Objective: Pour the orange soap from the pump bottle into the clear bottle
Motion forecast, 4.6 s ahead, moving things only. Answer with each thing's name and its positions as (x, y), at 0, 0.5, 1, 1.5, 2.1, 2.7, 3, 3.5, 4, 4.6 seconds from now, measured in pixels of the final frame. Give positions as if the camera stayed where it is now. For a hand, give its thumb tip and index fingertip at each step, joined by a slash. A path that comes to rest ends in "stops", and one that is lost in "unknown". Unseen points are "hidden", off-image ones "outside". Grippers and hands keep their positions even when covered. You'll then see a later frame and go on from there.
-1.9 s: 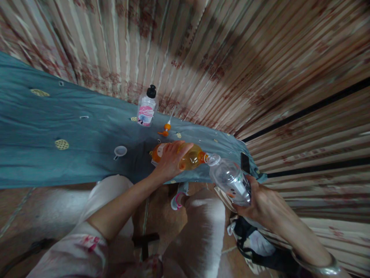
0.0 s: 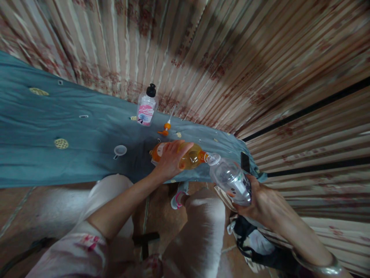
clear plastic bottle with white label: (230, 179) (230, 178) (230, 179) (230, 178) (227, 176) (226, 173) stops
right hand: (234, 196)/(242, 178) (234, 197)/(242, 178) (233, 196)/(243, 179) (234, 196)/(242, 178) (231, 193)/(240, 174) (230, 190)/(238, 177) (234, 188)/(239, 177) (237, 191)/(241, 180) (236, 191)/(240, 178) (235, 189)/(241, 179)

